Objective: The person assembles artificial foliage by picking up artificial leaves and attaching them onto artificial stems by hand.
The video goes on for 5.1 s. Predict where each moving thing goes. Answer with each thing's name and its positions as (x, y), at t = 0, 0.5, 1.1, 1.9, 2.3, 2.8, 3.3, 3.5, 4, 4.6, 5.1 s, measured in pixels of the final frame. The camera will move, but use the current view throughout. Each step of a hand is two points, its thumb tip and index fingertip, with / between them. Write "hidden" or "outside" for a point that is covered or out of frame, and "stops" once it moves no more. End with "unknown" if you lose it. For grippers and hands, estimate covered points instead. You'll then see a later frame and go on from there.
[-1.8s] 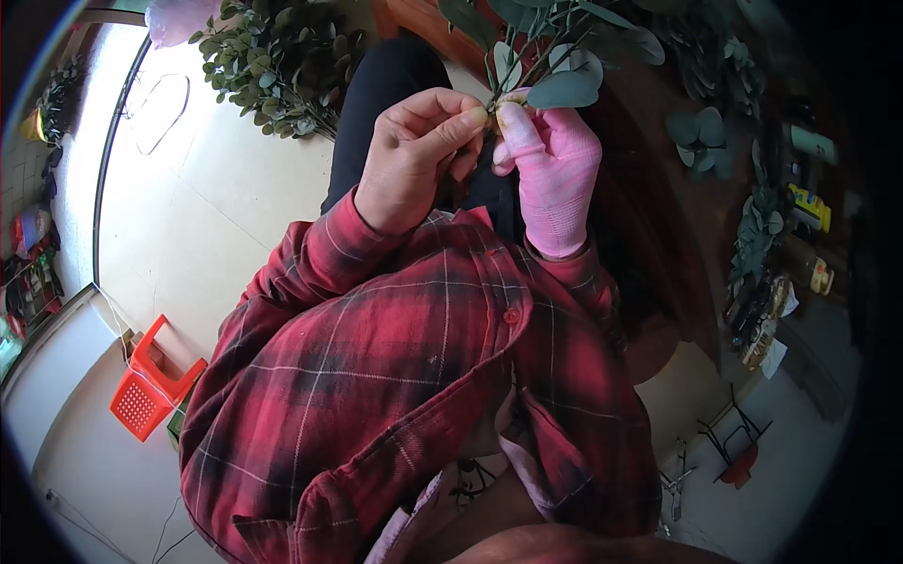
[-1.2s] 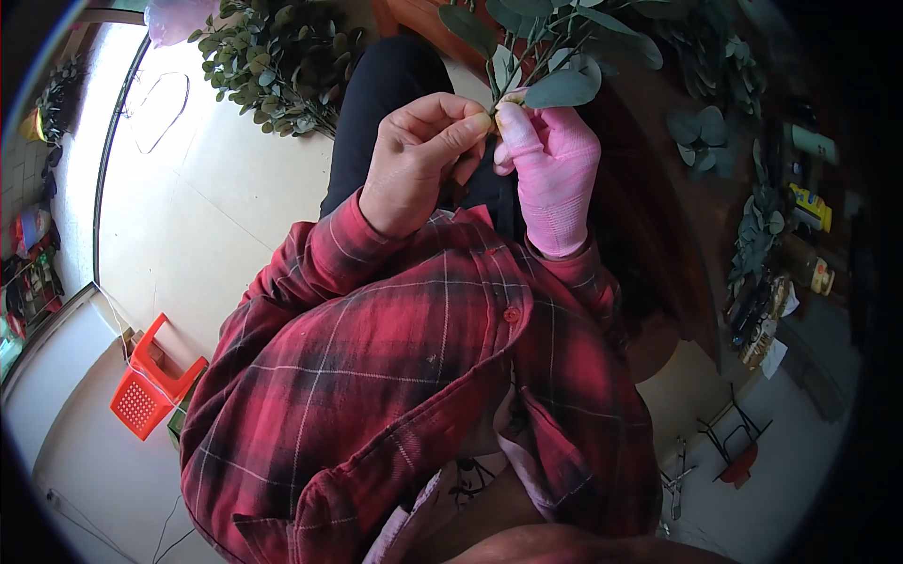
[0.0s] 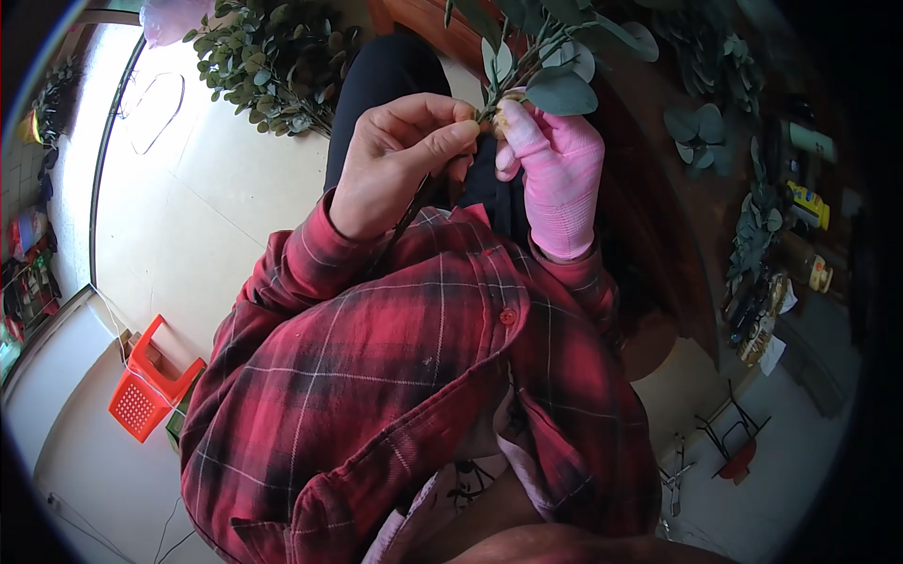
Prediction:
artificial eucalyptus branch: (522, 65) (522, 62) (524, 65) (522, 63) (517, 64) (515, 60) (518, 59) (519, 59) (522, 66) (514, 62) outside
single artificial leaf: (562, 92) (558, 91) (561, 97) (556, 102) (554, 104) (553, 103) (551, 91) (555, 94) (563, 92) (552, 78) (524, 79)
left hand: (459, 122)/(478, 120) (462, 115)/(475, 123) (466, 117)/(476, 124) (468, 119)/(477, 126) (466, 120)/(475, 127) (462, 116)/(472, 123) (458, 115)/(474, 120) (461, 117)/(475, 121) (443, 141)/(464, 133) (428, 157)/(437, 170) (363, 222)/(381, 219)
right hand: (507, 107)/(503, 103) (503, 108)/(500, 102) (501, 110)/(503, 102) (496, 112)/(497, 107) (495, 112)/(494, 107) (493, 110)/(488, 105) (504, 110)/(493, 101) (497, 110)/(493, 103) (514, 108)/(504, 99) (492, 149)/(491, 174) (456, 188)/(443, 181)

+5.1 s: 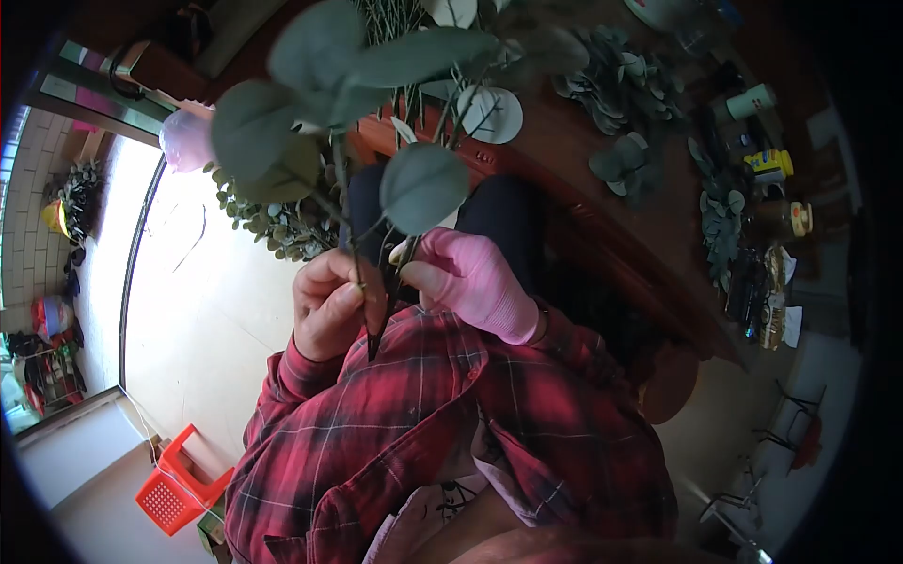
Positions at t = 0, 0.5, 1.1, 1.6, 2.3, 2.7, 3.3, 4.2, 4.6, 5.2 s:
artificial eucalyptus branch: (378, 141) (401, 79) (423, 74) (422, 72) (425, 72) (424, 76) (421, 92) (424, 129) stops
single artificial leaf: (423, 188) (424, 88) (449, 93) (451, 95) (451, 95) (452, 95) (460, 98) hidden hidden hidden
single artificial leaf: hidden hidden hidden hidden (686, 196) (692, 196) (615, 149) (501, 137) (490, 137) (494, 146)
left hand: (349, 288)/(361, 288) (386, 187)/(399, 186) (415, 181)/(425, 184) (418, 179)/(428, 182) (419, 180)/(429, 184) (416, 179)/(426, 182) (417, 180)/(429, 180) (439, 186)/(446, 180) stops
right hand: (406, 265)/(401, 264) (481, 182)/(485, 173) (704, 179)/(710, 176) (699, 177)/(697, 175) (697, 211)/(699, 205) (692, 210)/(695, 212) (609, 178)/(596, 164) (481, 162)/(474, 163) (467, 164)/(462, 163) (463, 171)/(461, 170)

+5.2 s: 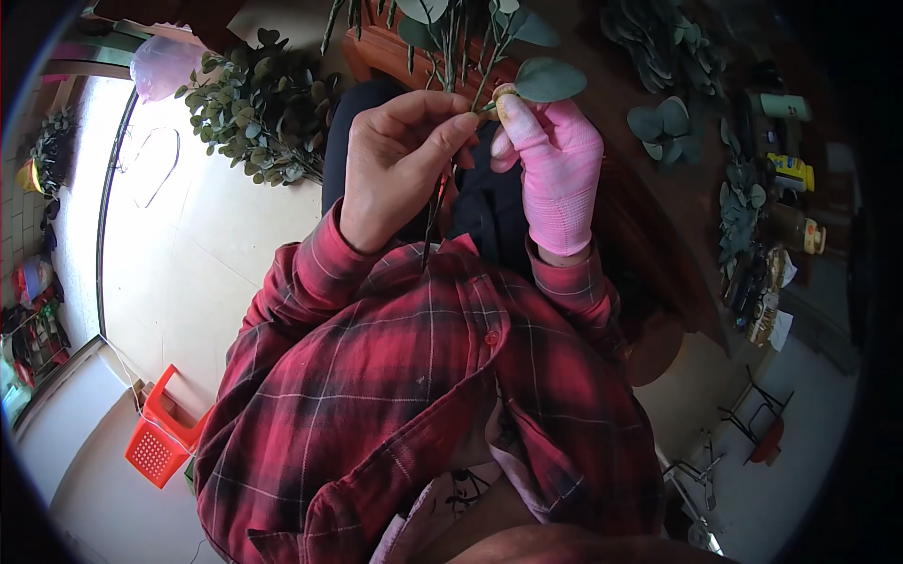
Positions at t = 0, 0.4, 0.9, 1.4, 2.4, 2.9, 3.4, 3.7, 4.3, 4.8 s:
artificial eucalyptus branch: (460, 49) (457, 54) (456, 58) (454, 59) (446, 58) (451, 45) (458, 9) outside outside (450, 34)
single artificial leaf: (550, 79) (546, 84) (540, 86) (534, 87) (530, 82) (537, 88) (545, 114) (533, 53) (525, 41) (539, 45)
single artificial leaf: hidden hidden hidden hidden hidden hidden hidden hidden (627, 21) (615, 80)
left hand: (469, 122)/(475, 113) (469, 122)/(473, 118) (470, 124)/(471, 120) (469, 124)/(471, 120) (414, 140)/(406, 114) (442, 155)/(452, 151) (449, 188)/(452, 187) (446, 159)/(449, 145) (449, 131)/(457, 122) (472, 126)/(479, 119)
right hand: (506, 102)/(501, 100) (500, 105)/(499, 105) (493, 107)/(492, 106) (490, 111)/(488, 110) (488, 110)/(491, 119) (501, 111)/(496, 124) (534, 126)/(531, 118) (657, 53)/(669, 52) (645, 63)/(643, 54) (577, 118)/(565, 104)

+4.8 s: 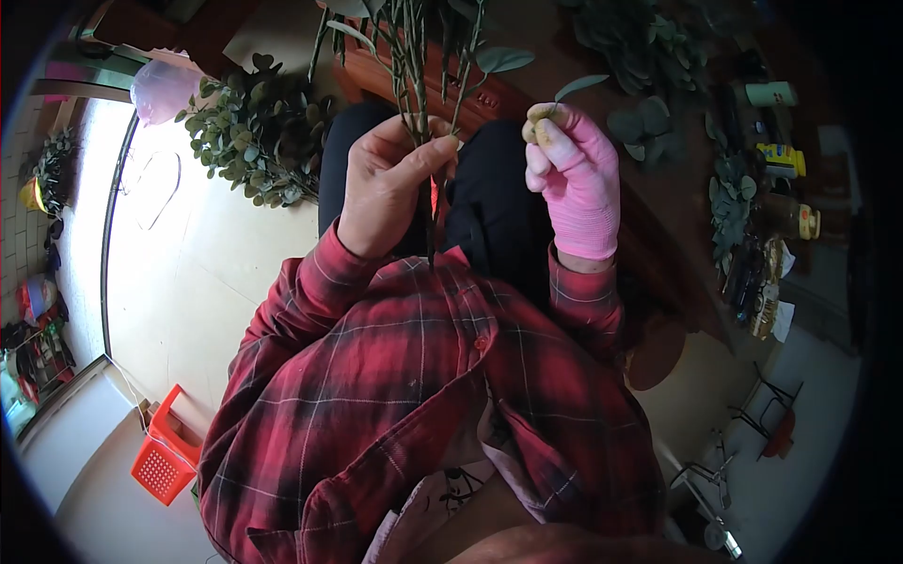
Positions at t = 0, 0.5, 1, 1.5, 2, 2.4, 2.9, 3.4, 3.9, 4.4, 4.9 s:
artificial eucalyptus branch: (420, 56) (436, 71) (440, 73) (437, 76) (444, 80) (446, 84) (431, 96) (433, 102) stops
single artificial leaf: (504, 59) (512, 72) (512, 72) (505, 76) (507, 81) (505, 89) (497, 104) (493, 108) stops
single artificial leaf: (580, 85) (544, 91) (540, 93) (538, 106) (534, 102) (528, 114) (513, 117) (510, 126) (515, 128) (513, 132) (511, 137)
left hand: (447, 141)/(453, 134) (467, 148)/(468, 141) (471, 150)/(471, 140) (468, 151)/(467, 147) (470, 156)/(468, 155) (470, 164)/(468, 162) (456, 173)/(460, 168) stops
right hand: (545, 125)/(533, 113) (510, 128)/(495, 120) (498, 133)/(489, 122) (492, 140)/(483, 134) (494, 134)/(488, 136) (489, 144)/(487, 145) (480, 150)/(476, 154) (470, 156)/(472, 158) stops

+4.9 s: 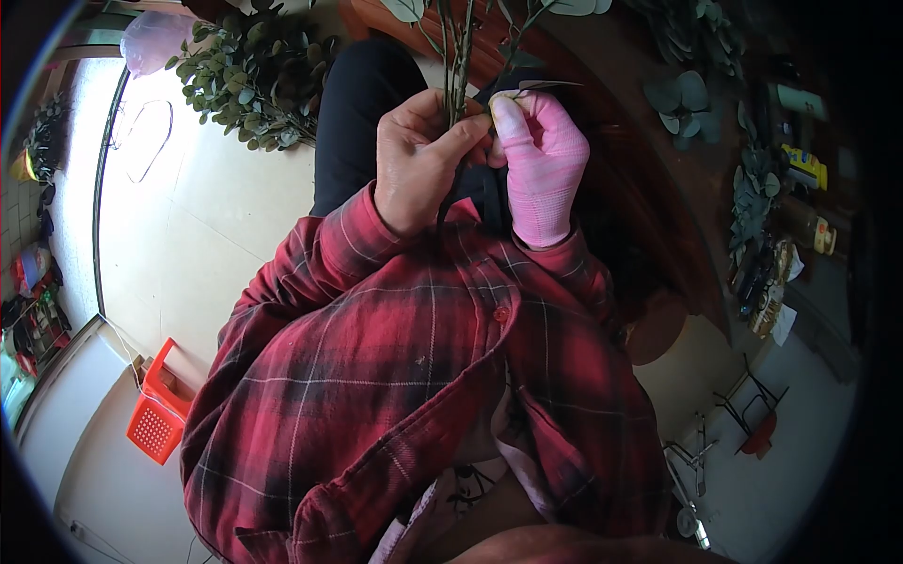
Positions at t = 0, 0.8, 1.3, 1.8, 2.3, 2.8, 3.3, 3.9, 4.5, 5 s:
artificial eucalyptus branch: (460, 39) (438, 32) (436, 28) (439, 15) (456, 20) (466, 25) (472, 35) (475, 41) (466, 35) (456, 24)
single artificial leaf: (526, 49) (550, 48) (550, 45) (541, 5) (539, 12) (539, 20) (538, 28) (536, 35) stops
single artificial leaf: (547, 83) (556, 71) (559, 75) (582, 62) (586, 74) (589, 88) (588, 92) (584, 95) (576, 88) (573, 84)
left hand: (484, 118)/(487, 115) (465, 112)/(475, 112) (471, 119)/(474, 118) (485, 109)/(484, 103) (492, 118)/(491, 113) (499, 125)/(496, 123) (499, 132)/(496, 127) (499, 136)/(499, 130) (494, 129)/(498, 121) (490, 120)/(491, 115)
right hand: (500, 103)/(500, 101) (512, 100)/(502, 100) (520, 102)/(505, 103) (540, 96)/(533, 92) (531, 100)/(526, 102) (529, 110)/(526, 108) (527, 115)/(525, 110) (523, 120)/(521, 114) (529, 114)/(518, 116) (521, 108)/(512, 103)

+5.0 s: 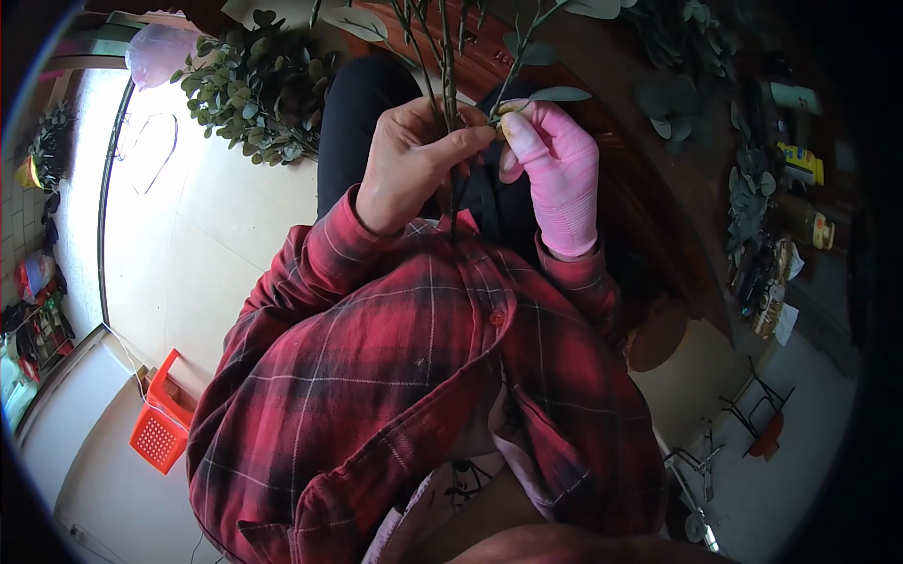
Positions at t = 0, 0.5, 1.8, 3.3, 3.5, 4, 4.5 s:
artificial eucalyptus branch: (447, 42) (447, 41) outside outside stops
single artificial leaf: (531, 49) (518, 52) (510, 39) (573, 48) stops
artificial leaf cluster: (670, 109) (670, 109) (670, 109) (676, 100) (677, 102) (678, 103) (689, 101)
left hand: (483, 133)/(483, 128) (482, 132)/(483, 129) (456, 121)/(456, 108) (667, 121)/(696, 81) (669, 108)/(690, 82) (663, 100)/(665, 97) (656, 95)/(662, 87)
right hand: (511, 120)/(504, 116) (500, 115)/(498, 116) (684, 120)/(687, 119) (681, 143)/(691, 140) (680, 145)/(689, 142) (722, 136)/(724, 134) (735, 139)/(738, 138)

